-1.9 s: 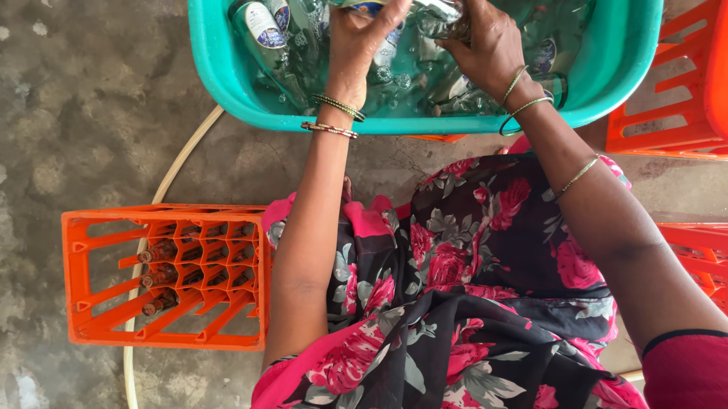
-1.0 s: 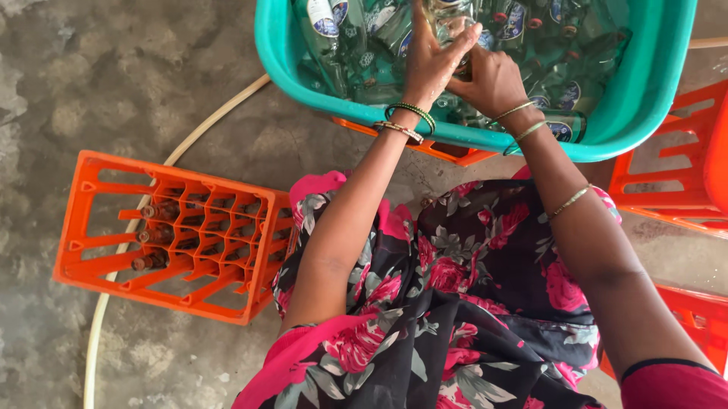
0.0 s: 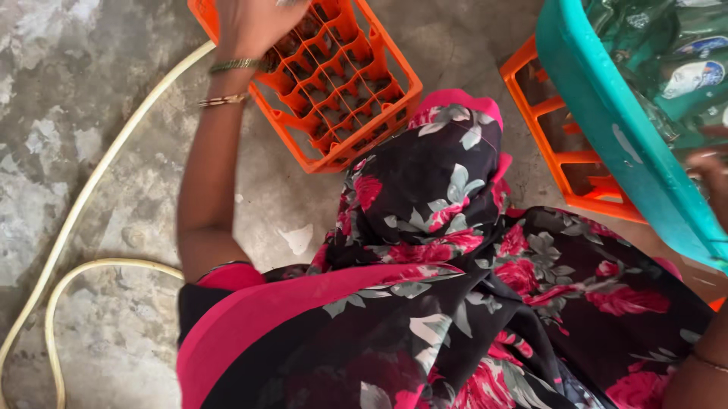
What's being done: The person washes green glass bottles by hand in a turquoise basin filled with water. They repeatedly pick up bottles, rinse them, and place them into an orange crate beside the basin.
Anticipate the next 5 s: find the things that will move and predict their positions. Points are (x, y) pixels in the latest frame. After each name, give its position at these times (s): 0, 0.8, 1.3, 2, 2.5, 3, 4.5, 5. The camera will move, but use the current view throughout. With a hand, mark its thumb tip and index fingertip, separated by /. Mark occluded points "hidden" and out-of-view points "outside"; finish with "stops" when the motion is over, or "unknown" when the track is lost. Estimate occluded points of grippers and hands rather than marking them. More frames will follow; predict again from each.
green glass bottle with blue label: (516, 33) (309, 7) (312, 3) (317, 8) stops
green glass bottle with blue label: hidden hidden (596, 29) outside outside outside outside outside
left hand: (303, 17)/outside outside outside outside outside outside outside outside
right hand: (663, 164)/(680, 149) (681, 92)/(677, 92) (576, 48)/outside outside outside outside outside outside

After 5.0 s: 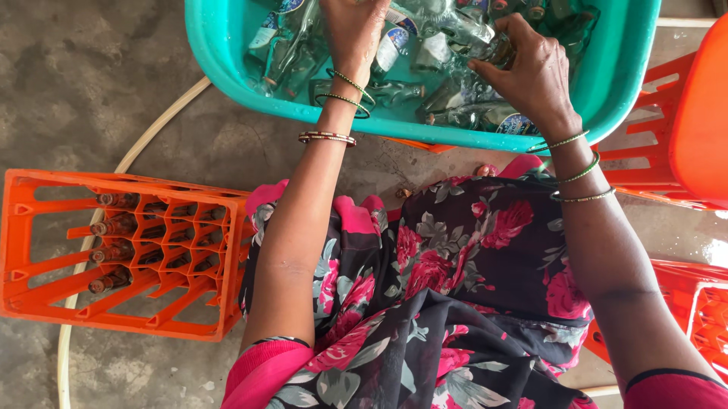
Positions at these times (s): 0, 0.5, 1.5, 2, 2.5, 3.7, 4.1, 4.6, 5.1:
green glass bottle with blue label: (438, 16) (438, 18) (437, 19) (437, 17) (437, 17) (436, 18) (436, 18) (436, 18) (420, 7)
right hand: (476, 66)/(500, 38) (472, 67)/(496, 39) (466, 69)/(492, 42) (466, 69)/(493, 42) (465, 71)/(492, 41) (462, 71)/(489, 40) (464, 72)/(490, 41) (463, 70)/(488, 38) (481, 38)/(497, 32)

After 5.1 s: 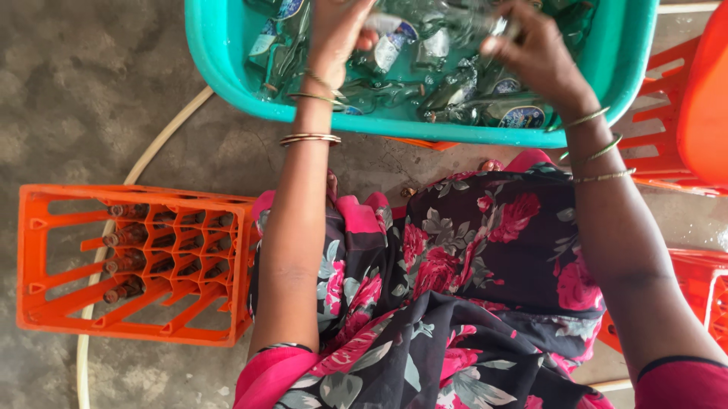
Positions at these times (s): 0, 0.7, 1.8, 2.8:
green glass bottle with blue label: (423, 14) (366, 7) (398, 9) (383, 13)
left hand: outside (359, 7)/(350, 13) (405, 43)/outside (404, 55)/(375, 15)
right hand: (484, 42)/(500, 35) outside unknown

